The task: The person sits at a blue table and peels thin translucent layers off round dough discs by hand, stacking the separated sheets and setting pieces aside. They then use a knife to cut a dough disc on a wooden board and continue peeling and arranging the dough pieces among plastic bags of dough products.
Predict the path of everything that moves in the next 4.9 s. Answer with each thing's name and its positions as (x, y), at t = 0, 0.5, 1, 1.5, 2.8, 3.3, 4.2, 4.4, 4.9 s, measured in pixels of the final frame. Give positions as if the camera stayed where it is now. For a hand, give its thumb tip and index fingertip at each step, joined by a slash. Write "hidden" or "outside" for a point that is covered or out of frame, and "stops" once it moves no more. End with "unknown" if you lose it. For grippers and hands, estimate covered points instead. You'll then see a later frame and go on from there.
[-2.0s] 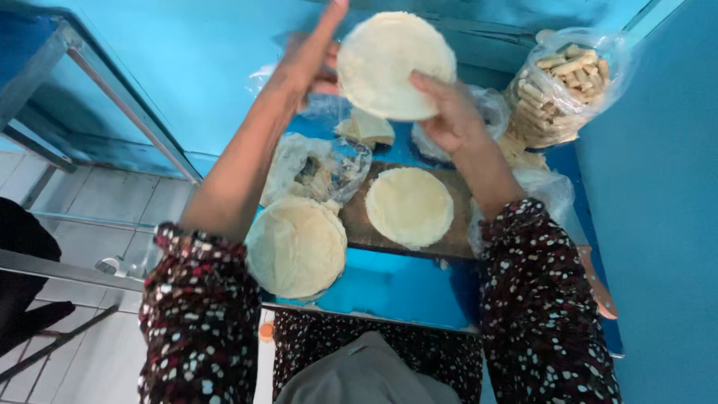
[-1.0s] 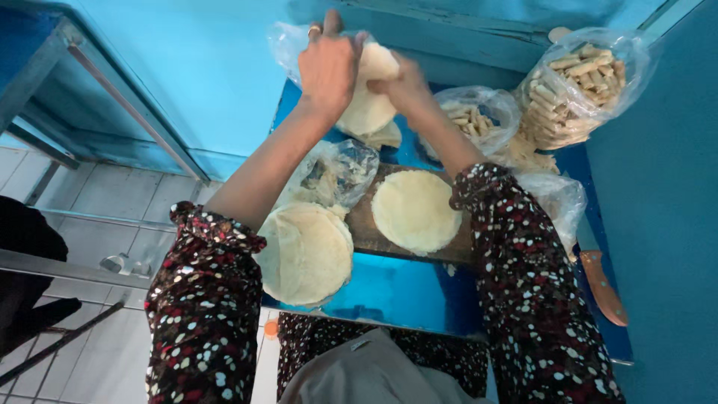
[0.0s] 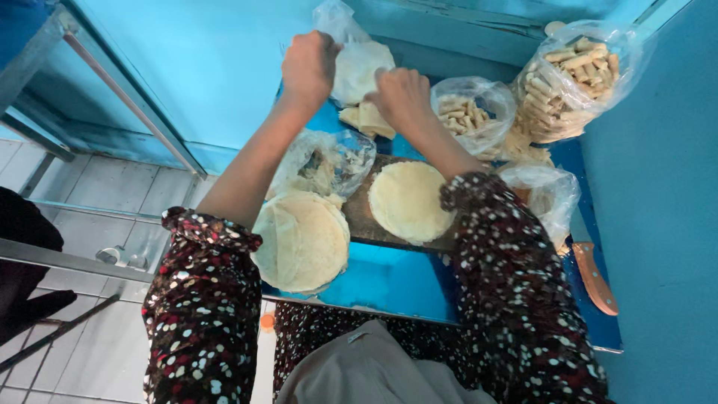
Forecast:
clear plastic bag: (350, 50) (355, 56) (373, 92) stops
thick stack of cream dough discs: (300, 241) (300, 241) (300, 241) (300, 241) (300, 241) (309, 248) (376, 302) (378, 300) (327, 268)
thin translucent dough sheet: hidden hidden hidden hidden hidden hidden (414, 291) (419, 293) (553, 288)
thin speckled dough sheet: hidden hidden hidden hidden hidden hidden (410, 291) (416, 293) (551, 290)
left hand: (359, 21)/(346, 30) (405, 67)/(388, 63) (333, 231)/(321, 195) (294, 243)/(259, 219) (291, 238)/(258, 218) (293, 248)/(264, 211) (353, 307)/(353, 281) (346, 295)/(348, 274) (292, 248)/(243, 219)
right hand: (354, 97)/(372, 81) (378, 114)/(354, 102) (393, 137)/(385, 121) (410, 226)/(413, 212) (392, 220)/(395, 212) (386, 224)/(388, 203) (427, 291)/(427, 276) (438, 291)/(431, 267) (586, 300)/(584, 264)

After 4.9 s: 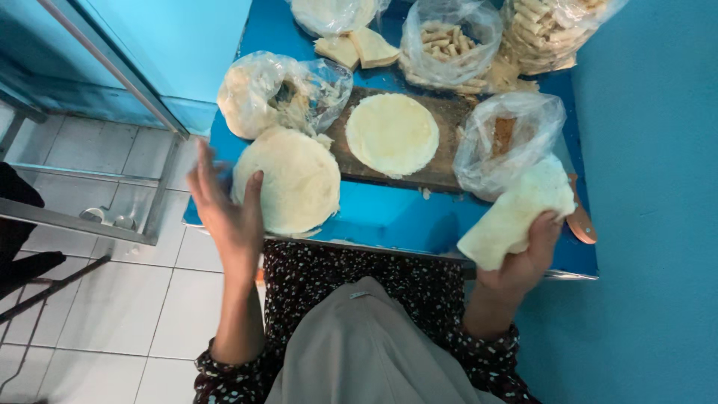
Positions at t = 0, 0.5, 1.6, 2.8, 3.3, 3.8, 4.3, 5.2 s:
thin translucent dough sheet: (517, 211) (357, 245) (402, 249) (417, 204) (421, 176) (467, 151) (396, 133) (392, 127)
thin speckled dough sheet: (515, 213) (356, 249) (399, 252) (399, 205) (358, 164) (220, 177) (233, 204) (245, 216)
left hand: (260, 177)/(207, 146) (295, 218)/(370, 207) (405, 275)/(401, 217) (382, 193)/(404, 186) (309, 146)/(343, 134) (184, 184)/(200, 156) (193, 205)/(212, 181) (210, 214)/(227, 191)
right hand: (546, 218)/(548, 187) (417, 225)/(423, 212) (413, 246)/(401, 233) (443, 193)/(421, 166) (462, 167)/(442, 149) (492, 125)/(478, 109) (425, 124)/(428, 104) (395, 172)/(400, 161)

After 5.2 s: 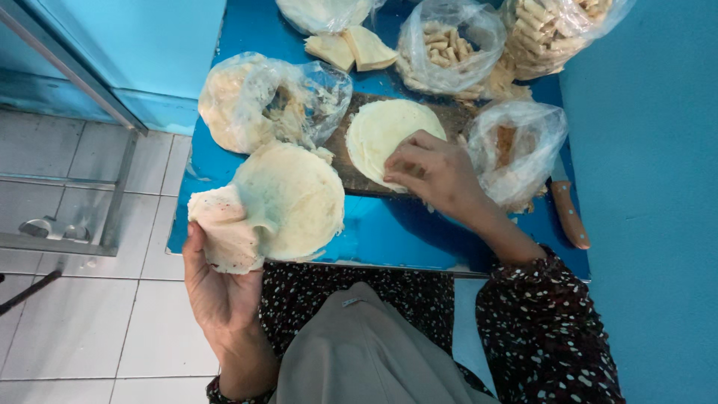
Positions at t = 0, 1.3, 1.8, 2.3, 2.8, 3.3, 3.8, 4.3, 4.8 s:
thin speckled dough sheet: (229, 229) (250, 227) (374, 170) (239, 193) (245, 204) (249, 207) (352, 185) (389, 152) (397, 108)
left hand: (188, 230)/(207, 203) (209, 225)/(232, 196) (329, 152)/(370, 139) (196, 206)/(216, 168) (204, 212)/(222, 179) (209, 217)/(229, 183) (304, 181)/(344, 161) (363, 148)/(364, 125) (382, 104)/(393, 97)
right hand: (390, 179)/(394, 168) (378, 174)/(380, 159) (409, 168)/(391, 136) (383, 150)/(382, 140) (369, 155)/(375, 150) (370, 132)/(371, 119) (380, 159)/(358, 144) (425, 135)/(422, 131) (426, 124)/(426, 114)

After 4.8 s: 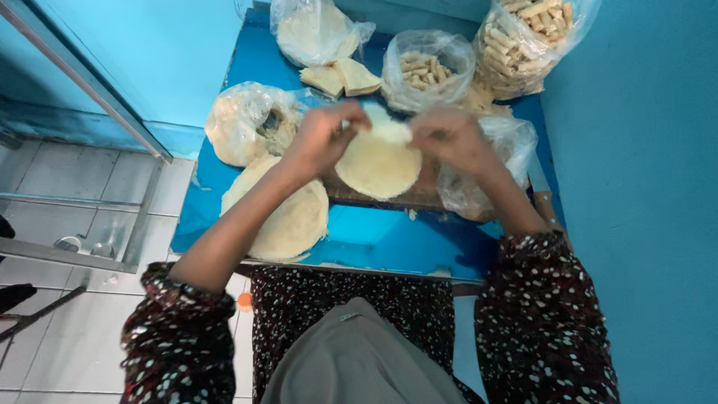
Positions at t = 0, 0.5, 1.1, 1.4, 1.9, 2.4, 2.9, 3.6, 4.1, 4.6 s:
thin speckled dough sheet: (381, 130) (379, 151) (378, 147) (377, 155) stops
left hand: (366, 127)/(375, 120) (344, 175)/(354, 170) (358, 164)/(358, 163) (350, 195)/(349, 184) (345, 136)/(353, 121) (350, 124)/(347, 117) (371, 194)/(369, 178) (358, 187)/(361, 180) stops
right hand: (411, 145)/(410, 136) (405, 181)/(405, 176) (401, 169)/(402, 162) (401, 194)/(402, 185) (420, 149)/(418, 137) (409, 158)/(410, 152) (390, 194)/(390, 180) (388, 195)/(393, 189) (389, 191)/(391, 185) (388, 188)/(391, 183)

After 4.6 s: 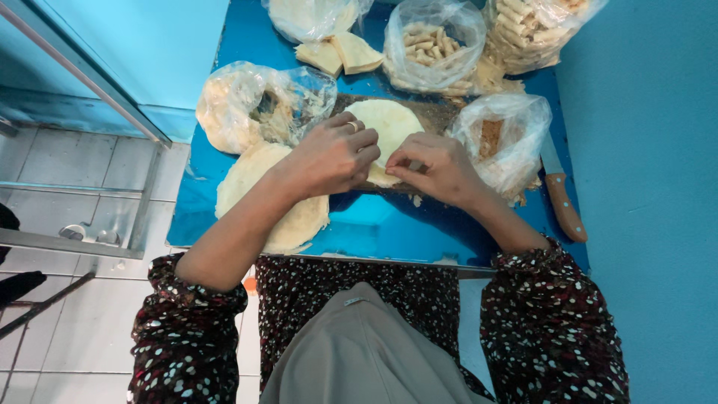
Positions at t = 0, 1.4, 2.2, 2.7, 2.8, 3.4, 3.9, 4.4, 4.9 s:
thick stack of cream dough discs: (273, 199) (257, 188) (314, 186) (316, 185) (324, 188) (313, 185) (252, 181) (292, 189) (288, 189)
thin speckled dough sheet: (381, 139) (357, 141) stops
left hand: (363, 167)/(361, 160) (167, 220)/(161, 205) (266, 202)/(304, 174) (245, 232)/(309, 186) (250, 231)/(317, 190) (310, 217)/(313, 193) (202, 226)/(234, 177) (236, 224)/(289, 184) (257, 218)/(285, 183)
right hand: (390, 171)/(393, 166) (306, 171)/(293, 167) (306, 146)/(296, 116) (276, 229)/(249, 202) (279, 230)/(268, 206) (289, 259)/(297, 256) (349, 229)/(347, 217) (311, 230)/(315, 217) (318, 220)/(316, 214)

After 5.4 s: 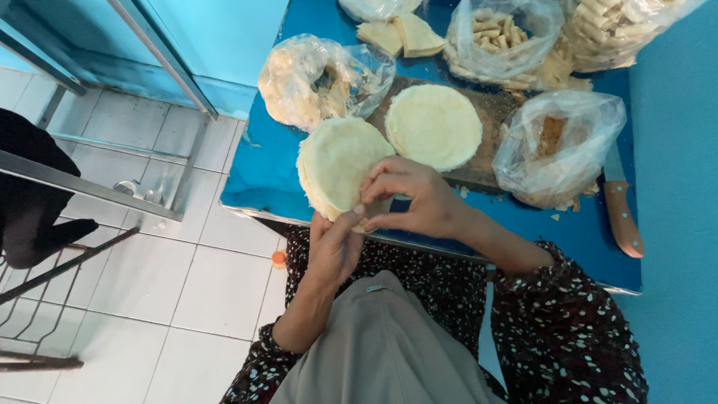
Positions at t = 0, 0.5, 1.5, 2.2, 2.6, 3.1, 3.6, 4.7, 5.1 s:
thick stack of cream dough discs: (347, 173) (347, 175) (348, 175) (343, 177) (348, 181) (355, 189) (349, 201) (332, 196) (330, 188)
left hand: (358, 211)/(353, 176) (360, 213)/(353, 176) (370, 226)/(370, 202) (350, 200)/(347, 183) (343, 203)/(342, 183) (351, 217)/(344, 190) (359, 243)/(339, 188) (305, 191)/(309, 172) (305, 181)/(311, 167)
right hand: (370, 223)/(370, 204) (371, 216)/(371, 204) (370, 221)/(370, 210) (376, 207)/(373, 183) (382, 191)/(391, 182) (378, 190)/(390, 186) (378, 207)/(389, 200) (396, 172)/(396, 152) (401, 171)/(409, 158)

